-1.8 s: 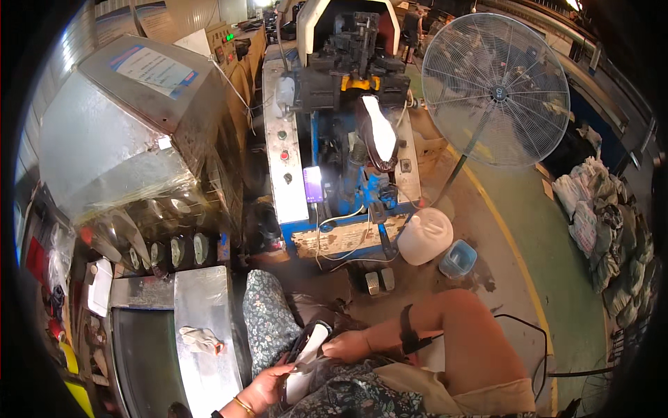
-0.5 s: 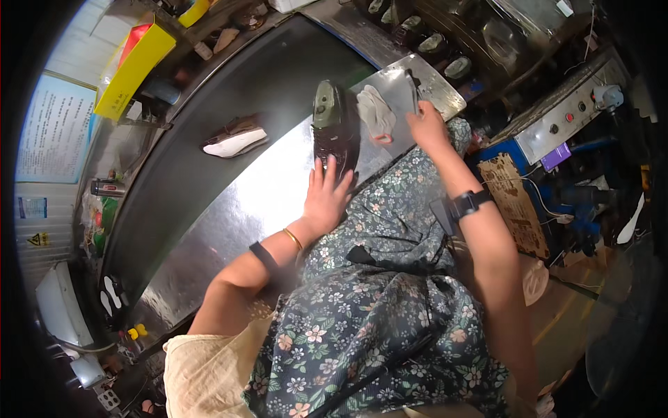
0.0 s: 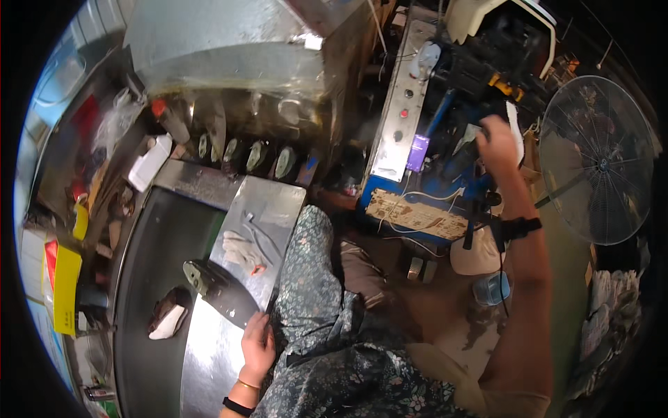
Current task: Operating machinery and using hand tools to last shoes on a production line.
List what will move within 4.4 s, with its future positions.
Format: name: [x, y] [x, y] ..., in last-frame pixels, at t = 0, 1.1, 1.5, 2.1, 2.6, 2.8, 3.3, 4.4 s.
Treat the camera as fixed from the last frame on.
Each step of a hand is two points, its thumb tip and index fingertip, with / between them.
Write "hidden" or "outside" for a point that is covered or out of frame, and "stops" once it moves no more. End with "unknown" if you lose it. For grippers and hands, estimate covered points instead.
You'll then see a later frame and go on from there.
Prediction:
dark brown loafer on a green last: [507, 134] [306, 296] [300, 283] [297, 291] [312, 312] [328, 306] [388, 276] hidden
left hand: [270, 329]/[268, 317] [278, 263]/[284, 248] [287, 262]/[287, 246] [289, 274]/[277, 248] [321, 307]/[292, 273] [337, 302]/[309, 268] [275, 220]/[255, 195] [220, 224]/[213, 208]
right hand: [476, 141]/[482, 123] [294, 244]/[277, 250] [293, 254]/[282, 244] [288, 266]/[279, 243] [317, 289]/[304, 275] [338, 281]/[324, 268] [426, 271]/[415, 264] [334, 211]/[330, 203]

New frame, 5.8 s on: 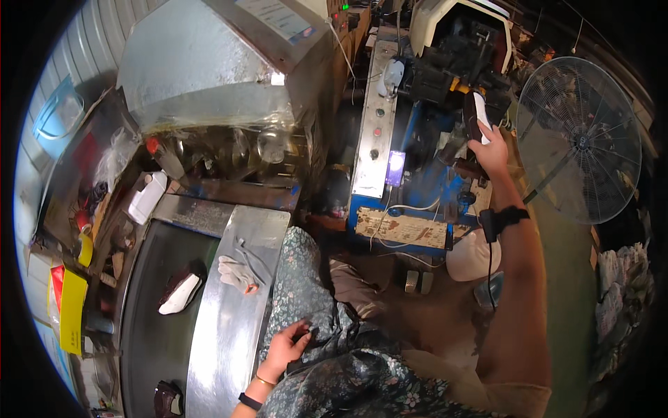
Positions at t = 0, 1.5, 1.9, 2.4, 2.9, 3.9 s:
dark brown loafer on a green last: [477, 117] [471, 99] stops
dark brown loafer on a green last: [182, 291] [182, 291] [173, 278] [263, 302] [329, 323] [312, 308]
left hand: [309, 337]/[305, 323] [186, 311]/[168, 294] [193, 285]/[183, 294] [264, 314]/[253, 286] [305, 267]/[318, 269] [297, 283]/[293, 271]
right hand: [473, 143]/[479, 120] [472, 111]/[473, 93] [391, 266]/[388, 258] [267, 280]/[263, 250] [318, 305]/[311, 283] [312, 292]/[317, 285]

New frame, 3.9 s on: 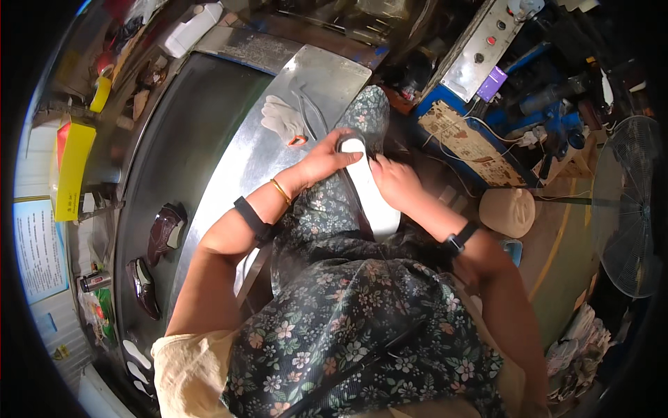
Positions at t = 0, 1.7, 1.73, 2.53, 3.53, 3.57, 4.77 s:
dark brown loafer on a green last: [604, 92] [604, 92] [604, 92] [595, 98] [318, 59] [318, 50] [306, 26]
dark brown loafer on a green last: [368, 190] [336, 186] [335, 187] [264, 164] [266, 153] [267, 152] [595, 109]
left hand: [357, 153]/[354, 136] [346, 189]/[322, 156] [344, 192]/[322, 161] [307, 194]/[300, 173] [278, 170]/[248, 149] [282, 168]/[251, 145] [329, 208]/[328, 190]
right hand: [369, 169]/[376, 162] [355, 88]/[312, 109] [354, 87]/[308, 110] [571, 115]/[595, 108] [334, 55]/[341, 42] [322, 44]/[335, 32] [582, 127]/[592, 102]

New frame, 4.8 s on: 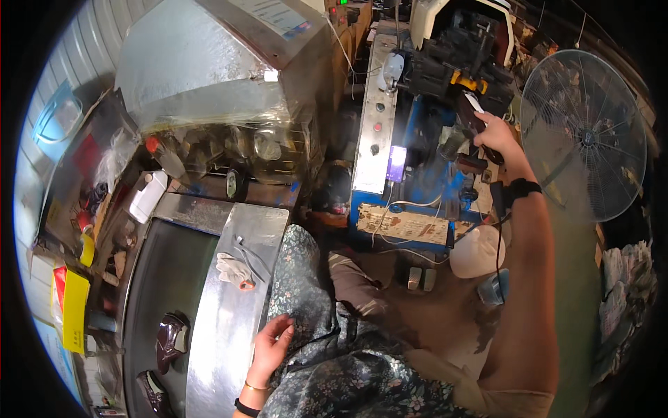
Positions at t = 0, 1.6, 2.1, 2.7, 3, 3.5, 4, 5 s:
dark brown loafer on a green last: [475, 120] [476, 104] stops
dark brown loafer on a green last: [171, 341] [174, 316] [257, 304] [313, 314] [305, 303] [308, 313] [295, 307] [302, 309]
left hand: [290, 330]/[285, 317] [190, 341]/[174, 342] [233, 317]/[268, 306] [290, 271]/[292, 258] [287, 275]/[278, 260] [291, 282]/[282, 272] [259, 282]/[273, 281] [270, 268]/[270, 287]
right hand: [475, 146]/[474, 115] [424, 276]/[423, 272] [287, 262]/[274, 234] [306, 294]/[300, 268] [318, 284]/[322, 292] [309, 296]/[310, 290] [295, 299]/[299, 284] [281, 257]/[286, 253]

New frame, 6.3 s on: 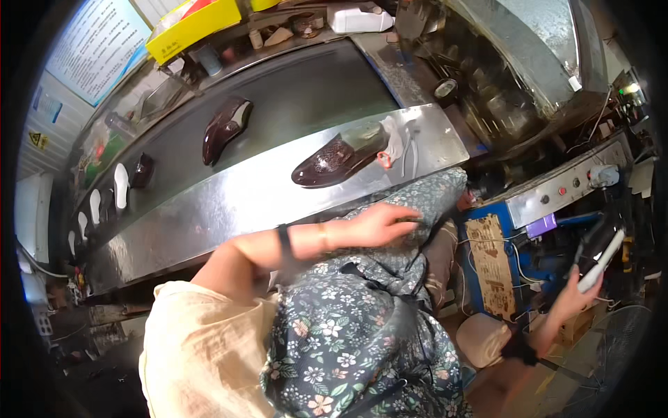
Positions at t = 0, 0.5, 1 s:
dark brown loafer on a green last: [599, 249] [403, 269] [465, 113]
left hand: [408, 228]/[415, 216] [409, 260]/[411, 235] [352, 140]/[340, 131]
right hand: [578, 266]/[601, 266] [424, 282]/[412, 256] [452, 131]/[468, 118]

